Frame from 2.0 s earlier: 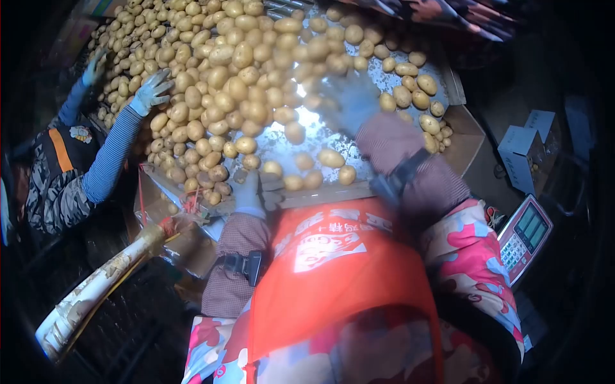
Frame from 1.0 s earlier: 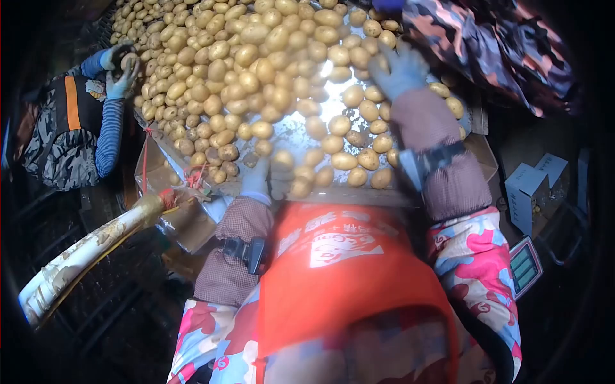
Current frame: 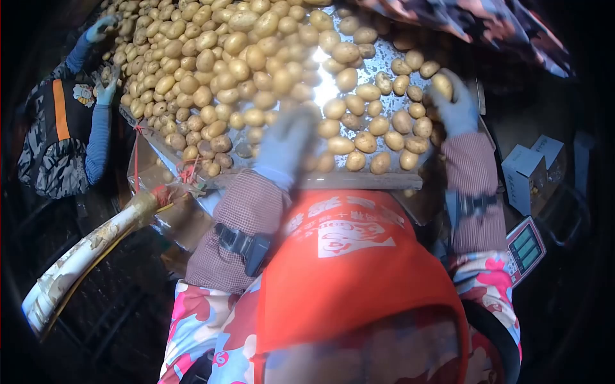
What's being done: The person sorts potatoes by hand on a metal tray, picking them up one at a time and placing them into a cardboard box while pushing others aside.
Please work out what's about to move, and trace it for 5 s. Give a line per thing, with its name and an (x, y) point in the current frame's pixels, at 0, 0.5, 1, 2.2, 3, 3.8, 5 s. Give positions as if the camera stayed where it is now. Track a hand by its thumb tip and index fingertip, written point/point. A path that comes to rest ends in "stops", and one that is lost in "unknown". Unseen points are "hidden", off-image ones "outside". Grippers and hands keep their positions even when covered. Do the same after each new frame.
oval yellow potato: (442, 87) (297, 182) (229, 212) hidden hidden hidden hidden
left hand: (309, 119)/(306, 109) (295, 161)/(313, 161) (229, 202)/(231, 198) (247, 155)/(251, 147) (244, 170)/(256, 158) (228, 169)/(239, 156) (181, 248)/(185, 245)
right hand: (430, 92)/(436, 78) (393, 77)/(393, 66) (343, 129)/(332, 106) (267, 54)/(262, 30) (238, 65)/(242, 63) (232, 154)/(221, 133) (274, 169)/(256, 150)

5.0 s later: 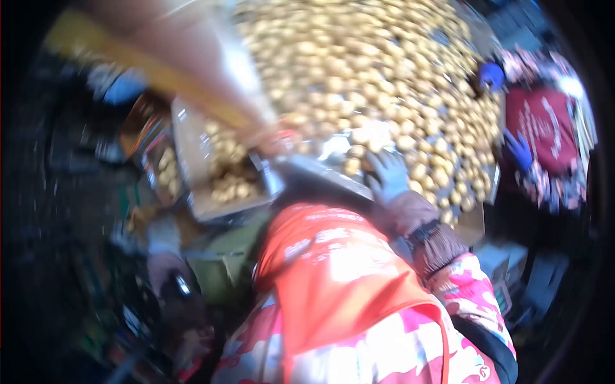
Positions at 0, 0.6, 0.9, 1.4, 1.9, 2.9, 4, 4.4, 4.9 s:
oval yellow potato: hidden hidden hidden (462, 146) (390, 189) hidden hidden hidden hidden
handful of small potatoes: hidden hidden hidden hidden hidden hidden hidden (437, 161) (361, 178)
left hand: (190, 209)/(194, 209) (360, 151)/(368, 166) (353, 148)/(362, 166) (349, 148)/(355, 162) (400, 191)/(395, 185) (358, 153)/(368, 167) (359, 153)/(368, 167) (403, 185)/(406, 181) (374, 175)/(377, 166)
right hand: (372, 178)/(371, 155) (471, 197)/(477, 191) (459, 148)/(469, 142) (462, 147)/(468, 141) (431, 179)/(428, 171) (488, 178)/(491, 172) (460, 168)/(460, 157) (441, 163)/(440, 147) (430, 158)/(429, 146)

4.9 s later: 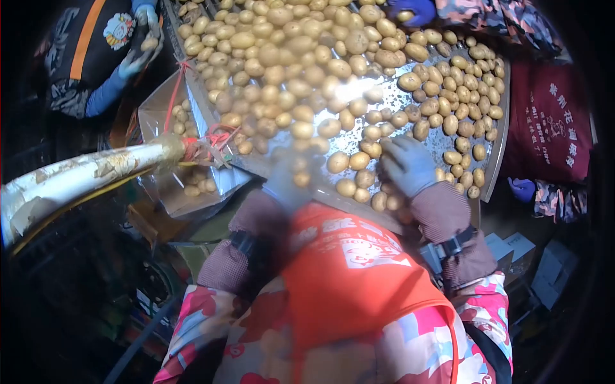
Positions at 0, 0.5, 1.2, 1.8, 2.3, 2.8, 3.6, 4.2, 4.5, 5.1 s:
handful of small potatoes: (302, 178) (300, 171) (316, 187) (326, 169) (323, 171) (321, 175) (319, 172) (320, 167) (305, 173) (333, 179)
left hand: (316, 174)/(323, 162) (288, 145)/(309, 145) (329, 181)/(337, 171) (321, 142)/(336, 149) (326, 153)/(341, 152) (329, 161)/(341, 149) (315, 141)/(336, 142) (334, 163)/(339, 150) (318, 167)/(324, 150) (328, 147)/(350, 155)
right hand: (390, 151)/(389, 135) (394, 119)/(394, 106) (385, 134)/(385, 118) (406, 106)/(407, 93) (368, 116)/(364, 102) (351, 106)/(348, 104) (388, 84)/(386, 79) (368, 122)/(363, 118) (357, 122)/(357, 118) (416, 177)/(420, 159)

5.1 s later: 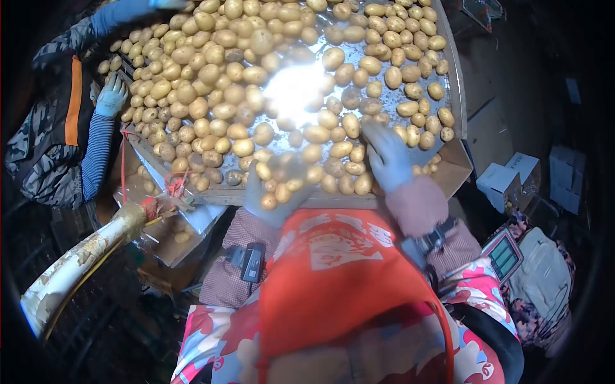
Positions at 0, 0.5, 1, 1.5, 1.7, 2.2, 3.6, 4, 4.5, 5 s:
handful of small potatoes: (278, 187) (289, 200) (293, 211) (277, 229) (260, 242) (220, 312) hidden hidden hidden hidden
left hand: (261, 158)/(284, 157) (273, 172)/(294, 173) (284, 187)/(308, 185) (268, 214)/(281, 208) (240, 228)/(257, 219) (208, 310)/(208, 308) (271, 163)/(292, 173) (269, 163)/(289, 173) (302, 157)/(326, 162) (314, 165)/(331, 170)
right hand: (369, 147)/(366, 128) (371, 121)/(371, 117) (307, 212)/(299, 197) (330, 160)/(316, 142) (357, 105)/(347, 84) (306, 191)/(294, 180) (350, 158)/(345, 139) (406, 95)/(406, 80) (373, 121)/(371, 112) (406, 107)/(405, 93)

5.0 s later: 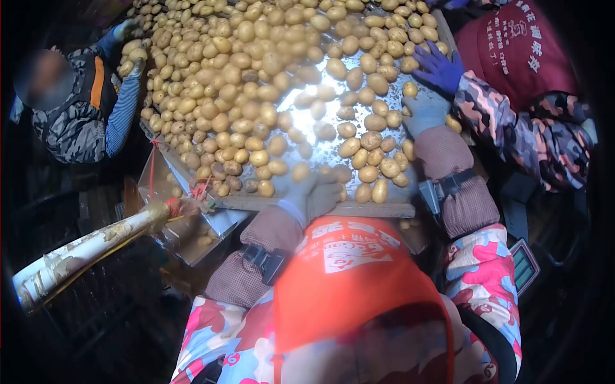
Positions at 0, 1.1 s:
oblong yellow potato: (410, 90) (284, 208)
left hand: (318, 172)/(336, 177) (296, 181)/(308, 165)
right hand: (409, 115)/(408, 102) (325, 162)/(319, 140)

